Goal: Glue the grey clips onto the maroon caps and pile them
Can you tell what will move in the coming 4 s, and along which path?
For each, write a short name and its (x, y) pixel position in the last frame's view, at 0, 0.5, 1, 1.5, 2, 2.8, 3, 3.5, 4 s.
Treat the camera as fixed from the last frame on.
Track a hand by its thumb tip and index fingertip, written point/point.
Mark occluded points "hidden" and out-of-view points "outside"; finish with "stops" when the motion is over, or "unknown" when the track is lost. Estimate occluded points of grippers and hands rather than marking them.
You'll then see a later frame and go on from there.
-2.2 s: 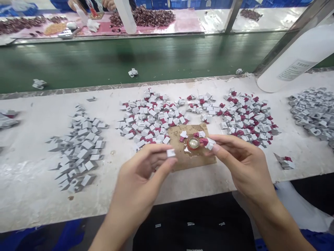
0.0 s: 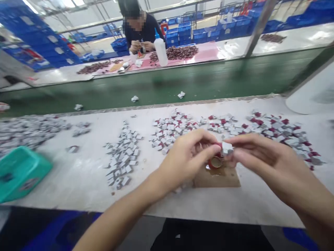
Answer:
grey clip: hidden hidden (143, 165) (148, 165) (152, 165) (218, 169) (218, 175) (197, 104) (188, 95)
maroon cap with grey end: (225, 148) (235, 165) (242, 177) (226, 165) (221, 165) (232, 174) (228, 179) (201, 103) (191, 94)
maroon cap with grey end: hidden hidden hidden hidden hidden (276, 92) (276, 92) (276, 92) (252, 83)
left hand: (220, 148)/(221, 149) (141, 172)/(145, 163) (142, 172)/(142, 168) (152, 170)/(158, 168) (155, 168)/(152, 165) (231, 177)/(227, 169) (233, 183)/(230, 176) (200, 107)/(198, 105) (191, 94)/(188, 93)

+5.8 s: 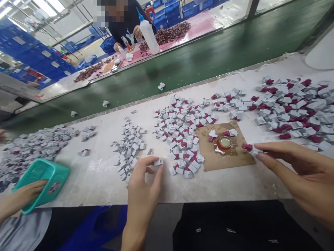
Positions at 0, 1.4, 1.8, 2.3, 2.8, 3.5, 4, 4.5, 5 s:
grey clip: (158, 162) (152, 152) (161, 166) (158, 164) (221, 143) (225, 133) (184, 74) (140, 93) (140, 93)
maroon cap with grey end: hidden (236, 147) (236, 144) (234, 143) (242, 147) (238, 132) (186, 72) (142, 91) (142, 91)
maroon cap with grey end: hidden (284, 55) (284, 55) (284, 55) (284, 55) (284, 55) (233, 63) (225, 69) (245, 162)
left hand: (161, 164)/(158, 160) (151, 155)/(151, 152) (160, 170)/(161, 165) (163, 168)/(161, 163) (228, 143)/(227, 139) (234, 133)/(238, 130) (185, 73)/(181, 74) (218, 71)/(217, 74) (196, 166)/(198, 153)

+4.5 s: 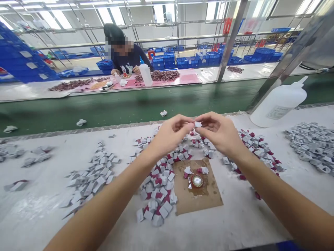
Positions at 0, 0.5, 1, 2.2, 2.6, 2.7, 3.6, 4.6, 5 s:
grey clip: hidden hidden (100, 228) (127, 217) (155, 213) (184, 206) (206, 189) (146, 126) (146, 126)
maroon cap with grey end: (198, 125) (210, 213) (228, 201) (204, 186) (206, 188) (207, 192) (205, 184) (148, 125) (148, 125)
left hand: (194, 123)/(194, 123) (168, 215)/(172, 198) (105, 225)/(105, 219) (124, 222)/(130, 211) (161, 209)/(156, 203) (192, 197)/(190, 193) (205, 186)/(207, 179) (116, 180)/(118, 173) (110, 183)/(109, 179)
right hand: (192, 128)/(193, 123) (220, 217)/(215, 201) (234, 205)/(232, 196) (210, 185)/(204, 185) (209, 188)/(206, 185) (210, 193)/(206, 185) (210, 188)/(203, 177) unknown

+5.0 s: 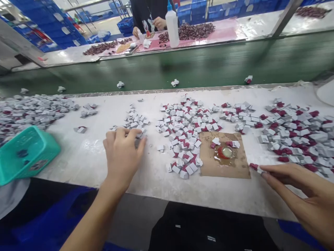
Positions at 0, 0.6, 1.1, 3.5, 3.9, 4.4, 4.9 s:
grey clip: (139, 135) (155, 150) (239, 157) (180, 87) stops
maroon cap with grey end: hidden (236, 153) (247, 158) (183, 86) stops
grey clip: hidden hidden hidden (149, 143) (152, 157) (189, 159) (232, 152)
maroon cap with grey end: (248, 79) (248, 79) (248, 79) hidden (254, 170) (241, 156) (255, 154)
left hand: (141, 136)/(140, 134) (157, 153)/(153, 150) (229, 160)/(225, 154) (147, 147)/(149, 142) (152, 155)/(149, 150) (173, 152)/(170, 147) (228, 153)/(222, 148)

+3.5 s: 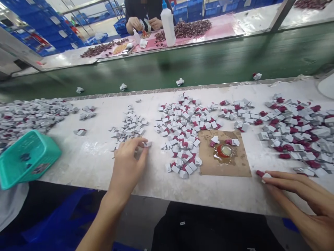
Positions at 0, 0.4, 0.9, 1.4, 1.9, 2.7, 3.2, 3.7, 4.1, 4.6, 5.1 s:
grey clip: (147, 144) (150, 158) (185, 160) (230, 152) (243, 152) (204, 99) (187, 77) stops
maroon cap with grey end: hidden (255, 169) (240, 154) (255, 153) (255, 156) (208, 98) (190, 76) stops
grey clip: hidden hidden hidden hidden hidden hidden (134, 117) (156, 126) (164, 141) (161, 148) (217, 139)
maroon cap with grey end: (257, 76) (257, 76) (257, 76) (257, 76) (257, 76) (225, 67) (239, 105) (261, 161) (237, 150) (237, 149) (252, 142)
left hand: (147, 147)/(148, 143) (152, 155)/(149, 151) (172, 152)/(169, 147) (227, 152)/(222, 147) (242, 153)/(242, 150) unknown

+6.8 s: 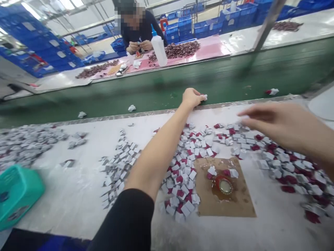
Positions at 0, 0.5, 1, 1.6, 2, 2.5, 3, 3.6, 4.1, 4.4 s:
grey clip: (202, 98) (176, 114) stops
maroon cap with grey end: (205, 97) (179, 113) stops
grey clip: hidden hidden (133, 155) (148, 166) (151, 184) (167, 197) (232, 202) (202, 165) (186, 91) hidden
maroon cap with grey end: hidden hidden (262, 214) (267, 221) (245, 207) (239, 208) (258, 233) (220, 192) (190, 90) hidden
maroon cap with grey end: (272, 91) (272, 91) (272, 91) (272, 91) (272, 91) (272, 91) (272, 91) (272, 91) (203, 89) (251, 144)
left hand: (204, 99)/(199, 95) (164, 126)/(166, 129) (136, 154)/(139, 153) (147, 172)/(147, 166) (151, 190)/(151, 184) (175, 203)/(169, 192) (249, 217)/(242, 197) (211, 171)/(210, 157) (189, 96)/(187, 91) unknown

